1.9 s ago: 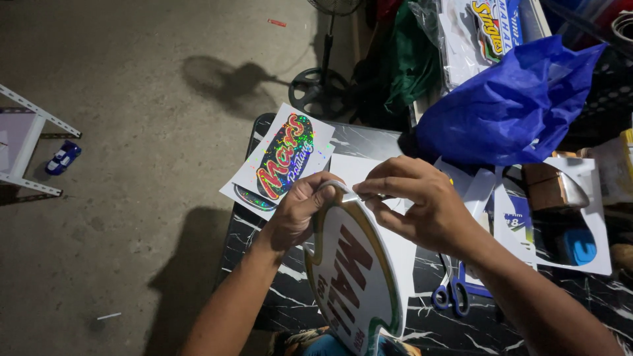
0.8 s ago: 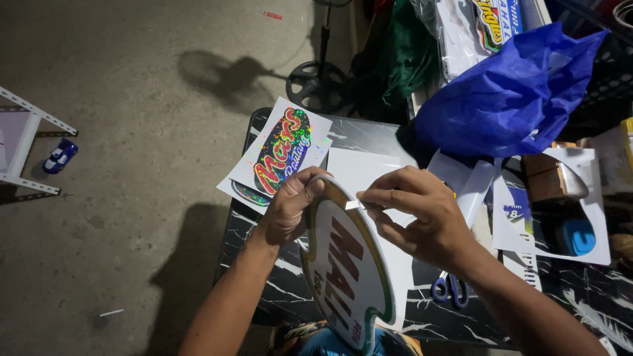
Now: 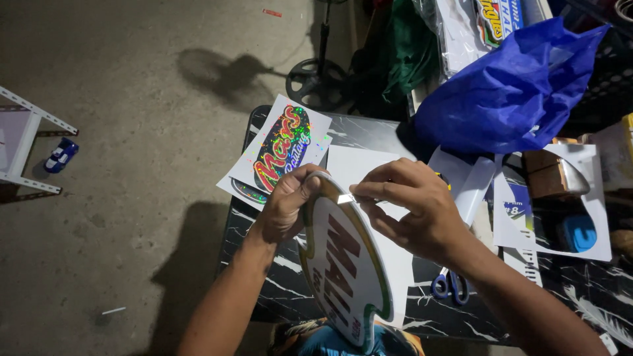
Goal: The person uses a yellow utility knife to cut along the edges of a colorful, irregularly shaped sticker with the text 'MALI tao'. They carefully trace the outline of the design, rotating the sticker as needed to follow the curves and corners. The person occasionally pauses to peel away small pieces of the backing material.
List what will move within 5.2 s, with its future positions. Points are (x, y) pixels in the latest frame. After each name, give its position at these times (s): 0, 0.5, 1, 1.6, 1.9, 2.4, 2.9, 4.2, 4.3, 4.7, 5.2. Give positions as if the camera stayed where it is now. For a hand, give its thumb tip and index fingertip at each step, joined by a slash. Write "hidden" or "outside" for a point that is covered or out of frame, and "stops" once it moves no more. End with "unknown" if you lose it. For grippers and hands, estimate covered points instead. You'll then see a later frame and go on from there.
MALI tao sticker sign: (344, 260) (340, 257) (337, 255) (331, 250) (327, 248) (323, 246) (318, 246) (348, 262) stops
yellow utility knife: (360, 199) (360, 206) (362, 214) (366, 229) (367, 239) (370, 251) (371, 263) (355, 186) stops
left hand: (315, 178)/(330, 180) (307, 176)/(320, 173) (303, 175)/(314, 171) (296, 172)/(307, 170) (292, 171)/(302, 169) (287, 168)/(297, 164) (282, 169)/(291, 166) (322, 176)/(335, 183) stops
right hand: (367, 212)/(355, 191) (367, 216)/(355, 197) (367, 221)/(357, 205) (372, 236)/(363, 221) (373, 245)/(366, 230) (373, 254)/(368, 241) (368, 260)/(367, 249) (351, 165)/(362, 180) (348, 163)/(362, 181) (346, 163)/(374, 179) (353, 164)/(378, 183)

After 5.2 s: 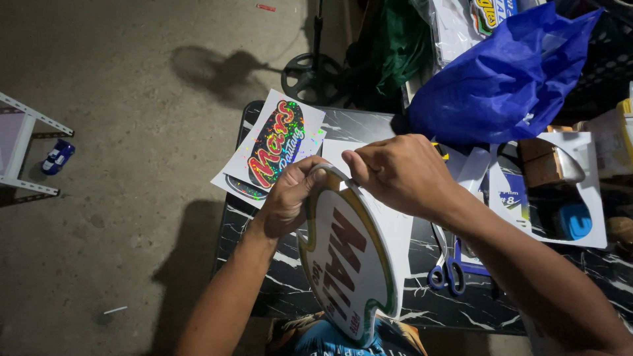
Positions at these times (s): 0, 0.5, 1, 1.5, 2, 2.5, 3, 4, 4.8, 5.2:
MALI tao sticker sign: (347, 254) (347, 254) (346, 255) (345, 254) (341, 253) (342, 256) (335, 247) (291, 295) (308, 278) (309, 276)
yellow utility knife: (352, 183) (354, 186) (355, 190) (358, 192) (357, 180) (373, 181) (439, 163) (378, 240) (371, 245) (372, 248)
left hand: (320, 171)/(333, 176) (320, 172)/(335, 176) (319, 172)/(334, 177) (318, 172)/(332, 175) (312, 170)/(326, 172) (312, 171)/(324, 173) (297, 182)/(308, 179) (333, 225)/(338, 230) (337, 218)/(342, 226) (339, 217)/(341, 223)
right hand: (346, 158)/(372, 176) (350, 162)/(371, 180) (351, 166)/(373, 185) (353, 167)/(377, 188) (354, 153)/(366, 174) (362, 156)/(371, 176) (427, 179)/(422, 161) (378, 257)/(373, 234) (373, 255)/(359, 234) (373, 259)/(361, 236)

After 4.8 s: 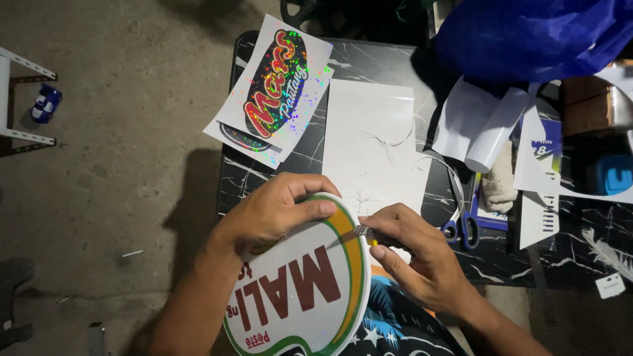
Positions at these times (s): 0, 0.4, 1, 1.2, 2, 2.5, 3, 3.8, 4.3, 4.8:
MALI tao sticker sign: (297, 282) (298, 280) (300, 279) (299, 278) (300, 280) (297, 278) (295, 277) (293, 280) (289, 280) (289, 240)
yellow utility knife: (376, 237) (377, 242) (378, 249) (378, 266) (376, 253) (375, 265) (373, 284) (368, 265) (380, 286) (387, 183)
left hand: (334, 208)/(340, 214) (335, 208)/(340, 211) (335, 207)/(340, 212) (331, 206)/(336, 211) (330, 208)/(335, 212) (330, 208)/(333, 212) (322, 205)/(327, 208) (317, 206)/(320, 212) (307, 201)/(312, 205) (277, 152)/(284, 140)
right hand: (377, 250)/(362, 223) (377, 255)/(363, 226) (377, 262)/(365, 233) (381, 275)/(370, 247) (377, 261)/(363, 234) (377, 276)/(367, 247) (375, 288)/(364, 262) (368, 276)/(357, 247) (373, 298)/(360, 276) (377, 192)/(372, 171)

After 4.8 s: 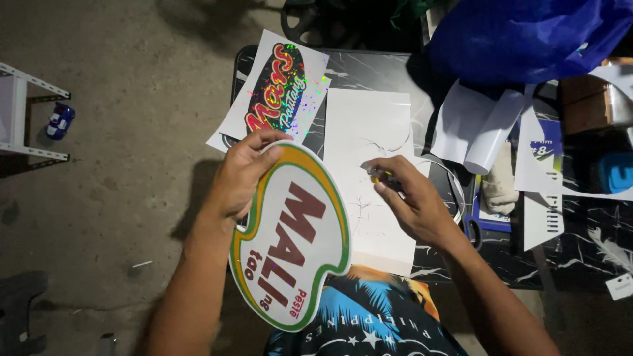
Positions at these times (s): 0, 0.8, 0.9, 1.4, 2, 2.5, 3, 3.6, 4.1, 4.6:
MALI tao sticker sign: (290, 235) (296, 238) (296, 238) (295, 235) (295, 235) (295, 235) (295, 233) (293, 232) (281, 225) (288, 218)
yellow utility knife: (386, 179) (351, 182) (350, 183) (351, 187) (348, 186) (350, 192) (353, 196) (353, 210) (354, 232) (379, 175)
left hand: (277, 150)/(285, 139) (282, 155)/(290, 143) (282, 155)/(290, 144) (279, 154)/(288, 142) (277, 155)/(286, 143) (277, 154)/(286, 144) (276, 153)/(285, 142) (273, 152)/(280, 142) (250, 143)/(257, 132) (242, 137)/(248, 124)
right hand: (376, 188)/(370, 167) (347, 192)/(332, 175) (346, 192)/(331, 175) (345, 196)/(332, 180) (343, 196)/(329, 179) (344, 201)/(331, 185) (346, 205)/(335, 186) (346, 220)/(337, 201) (354, 239)/(348, 227) (370, 179)/(364, 169)

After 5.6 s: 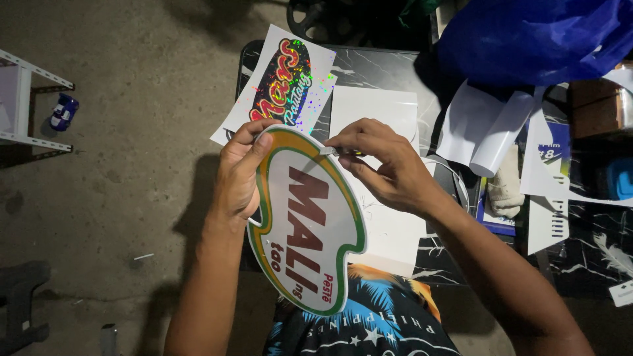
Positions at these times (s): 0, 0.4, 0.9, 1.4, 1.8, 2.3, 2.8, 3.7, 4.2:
yellow utility knife: (348, 152) (352, 160) (353, 160) (353, 162) (357, 168) (359, 177) (356, 170) (360, 179) (361, 194)
right hand: (344, 163)/(327, 146) (348, 171)/(331, 156) (348, 168)/(332, 153) (348, 171)/(333, 156) (352, 178)/(337, 162) (355, 187)/(341, 169) (350, 180)/(337, 164) (354, 189)/(341, 173) (357, 205)/(345, 189)

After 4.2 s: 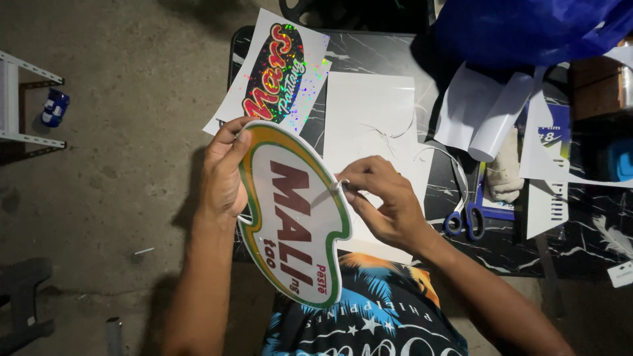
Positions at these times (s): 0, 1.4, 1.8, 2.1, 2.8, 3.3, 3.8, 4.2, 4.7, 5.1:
MALI tao sticker sign: (292, 213) (293, 216) (293, 216) (294, 216) (275, 174) (247, 199) (347, 168) (350, 159) (348, 157) (353, 185)
yellow utility knife: (354, 188) (359, 209) (355, 192) (355, 194) (444, 225) (411, 184) (422, 174) (427, 175) (434, 188) (450, 219)
left hand: (247, 134)/(254, 121) (242, 136)/(248, 125) (243, 136)/(249, 125) (245, 137)/(251, 126) (223, 121)/(226, 114) (335, 168)/(356, 152) (311, 156)/(309, 130) (284, 162)/(282, 145) (274, 177)/(268, 156) (264, 205)/(267, 194)
right hand: (350, 199)/(337, 183) (353, 219)/(344, 204) (347, 203)/(337, 185) (349, 205)/(338, 188) (380, 211)/(374, 200) (381, 188)/(393, 153) (408, 171)/(404, 164) (415, 163)/(412, 159) (420, 171)/(421, 175) (436, 201)/(437, 199)

